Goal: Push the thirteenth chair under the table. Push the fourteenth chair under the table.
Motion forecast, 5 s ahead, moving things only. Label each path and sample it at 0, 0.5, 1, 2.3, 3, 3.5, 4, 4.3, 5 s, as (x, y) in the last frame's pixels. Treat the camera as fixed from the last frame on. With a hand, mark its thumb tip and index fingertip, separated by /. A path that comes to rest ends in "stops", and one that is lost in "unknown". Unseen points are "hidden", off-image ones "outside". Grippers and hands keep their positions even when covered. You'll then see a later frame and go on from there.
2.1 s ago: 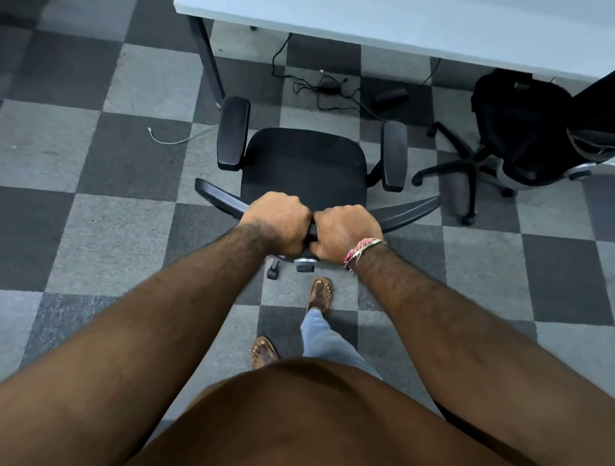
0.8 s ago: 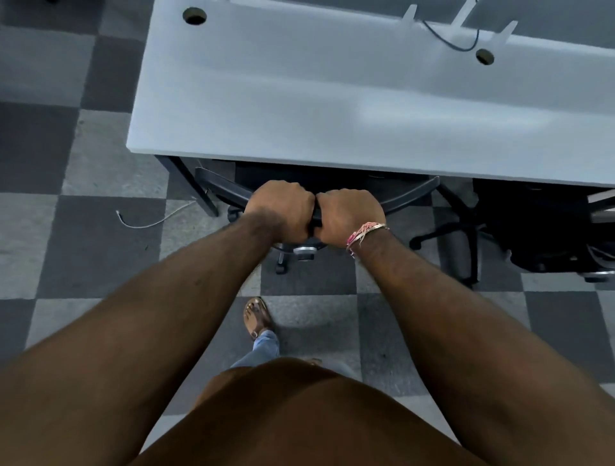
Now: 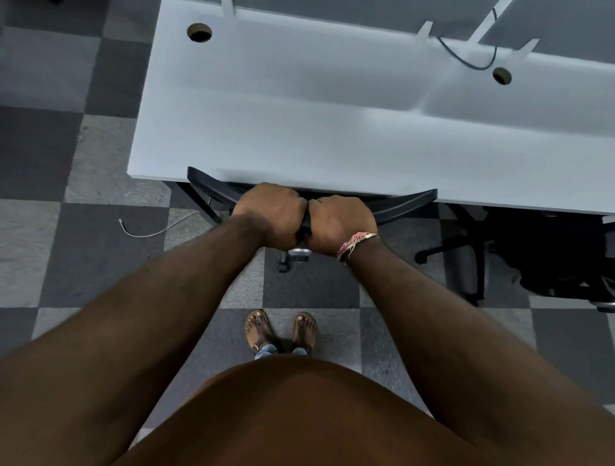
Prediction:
black office chair: (307, 219) (297, 240) (258, 250) (258, 250) hidden hidden hidden hidden hidden
left hand: (301, 231)/(291, 223) (282, 234)/(281, 225) (190, 195)/(186, 184) outside outside outside outside outside outside
right hand: (302, 229)/(314, 219) (291, 235)/(298, 215) (202, 191)/(211, 176) outside outside outside outside outside outside

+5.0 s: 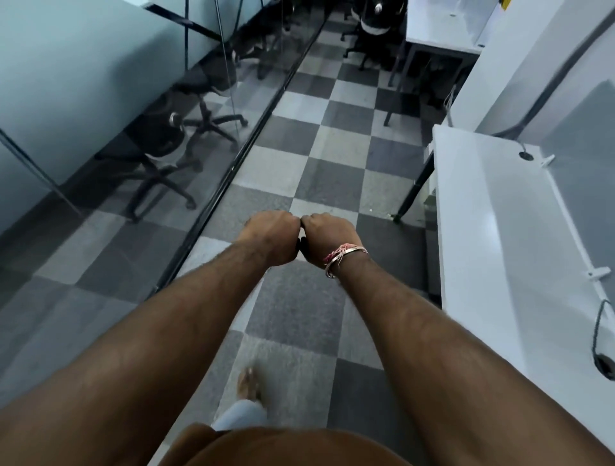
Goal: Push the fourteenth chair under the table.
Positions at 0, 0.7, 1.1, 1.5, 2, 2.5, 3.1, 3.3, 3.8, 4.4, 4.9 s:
black office chair: (377, 23) (377, 23) (377, 23) (377, 23) (377, 23) (377, 23) (377, 23) (377, 23) (377, 23) outside outside
left hand: (297, 238)/(294, 228) (322, 97)/(324, 95) (347, 48)/(347, 47) (349, 29)/(349, 29) (357, 7)/(358, 8) outside outside outside outside outside outside
right hand: (300, 237)/(305, 228) (330, 93)/(332, 90) (351, 46)/(352, 44) (354, 26)/(355, 26) (363, 4)/(363, 5) outside outside outside outside outside outside

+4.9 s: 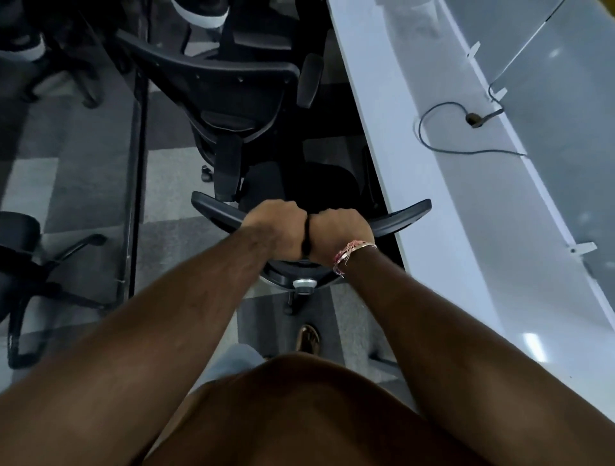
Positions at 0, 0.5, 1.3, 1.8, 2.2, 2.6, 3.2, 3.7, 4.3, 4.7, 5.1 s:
black office chair: (306, 207) (314, 217) (330, 298) (331, 371) (326, 407) outside outside outside outside outside outside
left hand: (299, 242)/(289, 241) (279, 278)/(256, 263) (184, 450)/(172, 436) outside outside outside outside outside unknown
right hand: (312, 237)/(320, 235) (279, 267)/(287, 265) (198, 456)/(208, 459) outside outside outside outside outside unknown

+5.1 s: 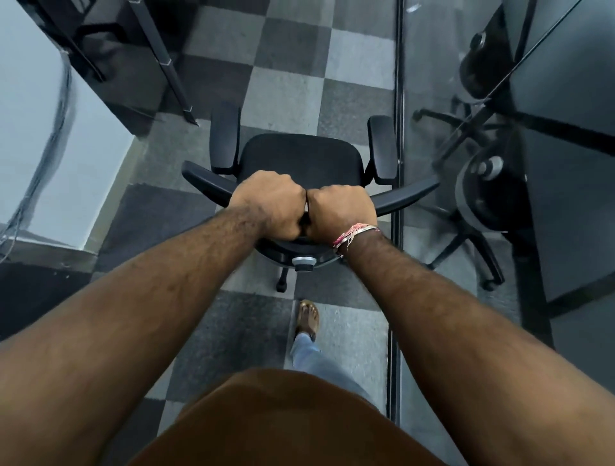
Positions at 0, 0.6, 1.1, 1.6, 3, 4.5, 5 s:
black office chair: (305, 175) (326, 24) outside outside outside outside outside
left hand: (302, 218)/(285, 214) (327, 61)/(312, 55) outside outside outside outside outside
right hand: (306, 215)/(317, 211) (331, 58)/(339, 55) outside outside outside outside outside

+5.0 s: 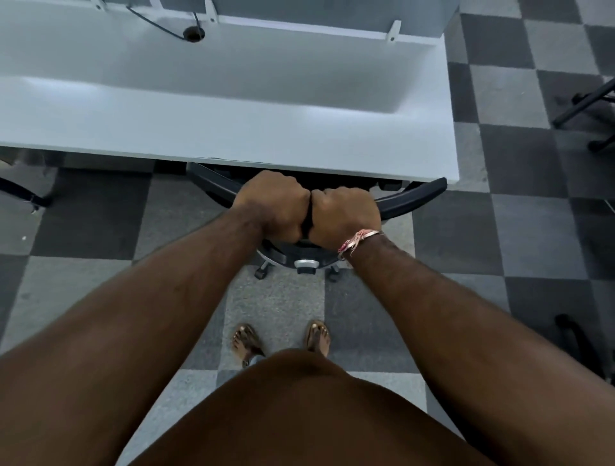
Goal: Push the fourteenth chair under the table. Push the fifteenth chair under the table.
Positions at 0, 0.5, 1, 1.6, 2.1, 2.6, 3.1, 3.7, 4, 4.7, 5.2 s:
black office chair: (309, 216) (293, 243) (228, 281) (228, 281) hidden hidden hidden hidden hidden hidden hidden
left hand: (300, 224)/(290, 216) (281, 236)/(274, 225) (126, 221)/(109, 207) outside outside outside outside outside outside outside outside
right hand: (316, 221)/(325, 214) (285, 235)/(301, 218) (123, 220)/(129, 191) outside outside outside outside outside outside outside outside

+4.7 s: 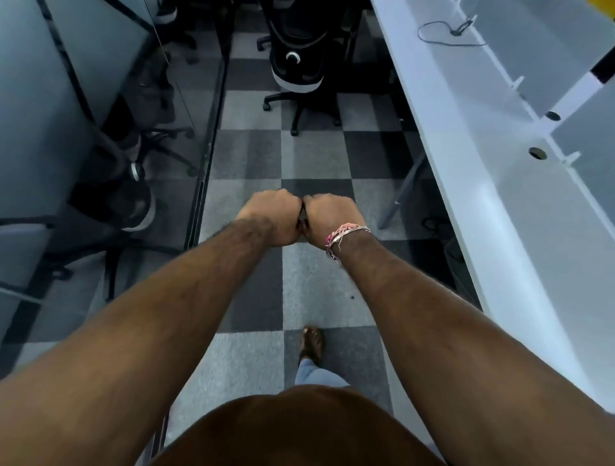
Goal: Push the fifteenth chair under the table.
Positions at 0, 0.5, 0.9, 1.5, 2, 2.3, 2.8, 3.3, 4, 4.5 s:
black office chair: (300, 48) (300, 48) (300, 48) (300, 48) (308, 57) (309, 60) (310, 71) (330, 95) (329, 139) (294, 173)
left hand: (299, 222)/(292, 214) (305, 85)/(299, 84) (288, 23)/(286, 24) outside outside outside outside (288, 15)/(283, 10) (263, 34)/(264, 31) (236, 43)/(241, 41)
right hand: (304, 219)/(308, 210) (309, 85)/(311, 81) (295, 21)/(298, 18) outside outside outside outside (294, 14)/(294, 14) (266, 32)/(262, 28) (236, 44)/(230, 40)

